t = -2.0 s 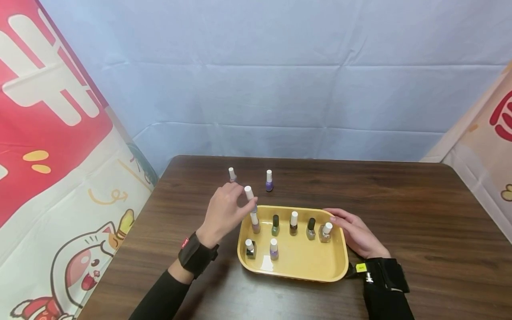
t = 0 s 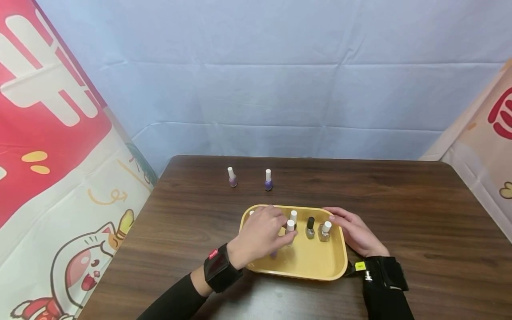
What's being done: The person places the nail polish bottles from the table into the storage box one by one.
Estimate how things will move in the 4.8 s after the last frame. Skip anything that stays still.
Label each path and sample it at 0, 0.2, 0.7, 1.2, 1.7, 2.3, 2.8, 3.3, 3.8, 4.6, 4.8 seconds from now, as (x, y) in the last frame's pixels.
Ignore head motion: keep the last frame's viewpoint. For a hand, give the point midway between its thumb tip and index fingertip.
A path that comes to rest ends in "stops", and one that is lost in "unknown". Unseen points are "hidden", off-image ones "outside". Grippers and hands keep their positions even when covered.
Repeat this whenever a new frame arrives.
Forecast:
light blue nail polish bottle with white cap: (290, 230) (293, 232) (294, 238) (295, 242) (293, 245) (294, 247) (294, 247) (292, 248) stops
left hand: (293, 232) (295, 235) (295, 240) (296, 243) (296, 244) (296, 246) (296, 247) (295, 249) (293, 249) (295, 247) (291, 237)

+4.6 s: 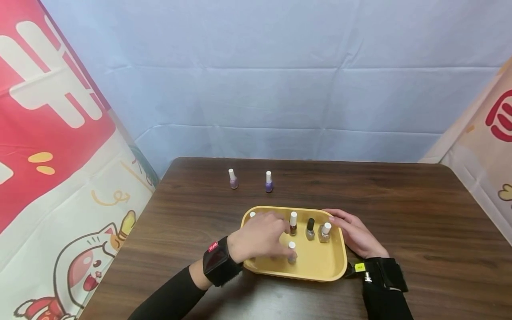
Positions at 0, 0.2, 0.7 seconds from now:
left hand: (296, 248) (291, 238) (262, 197)

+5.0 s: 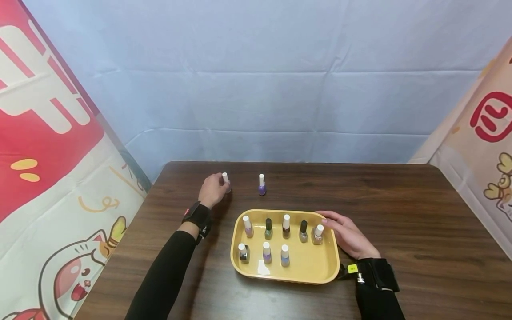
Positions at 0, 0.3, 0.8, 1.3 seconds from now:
mauve nail polish bottle with white cap: (227, 182) (228, 182) (232, 183) (238, 185)
left hand: (233, 183) (234, 183) (239, 185) (245, 187)

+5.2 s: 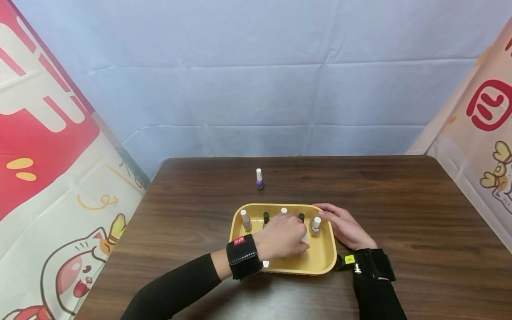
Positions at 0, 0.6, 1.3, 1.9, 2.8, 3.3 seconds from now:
left hand: (307, 245) (308, 245) (308, 246) (311, 248) (296, 198) (272, 174)

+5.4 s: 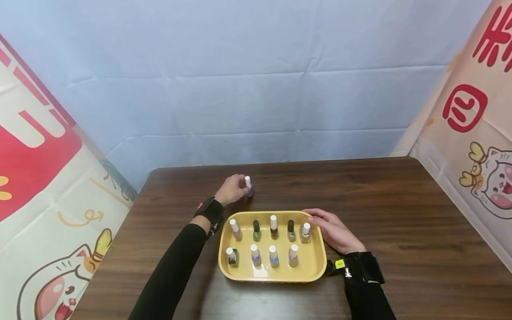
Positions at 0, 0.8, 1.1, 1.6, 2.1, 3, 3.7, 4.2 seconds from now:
deep purple nail polish bottle with white cap: (249, 186) (249, 187) (248, 187) (248, 187) (248, 188) (256, 190) (270, 191) (285, 200)
left hand: (256, 188) (255, 188) (255, 188) (254, 189) (255, 188) (262, 192) (275, 194) (291, 202)

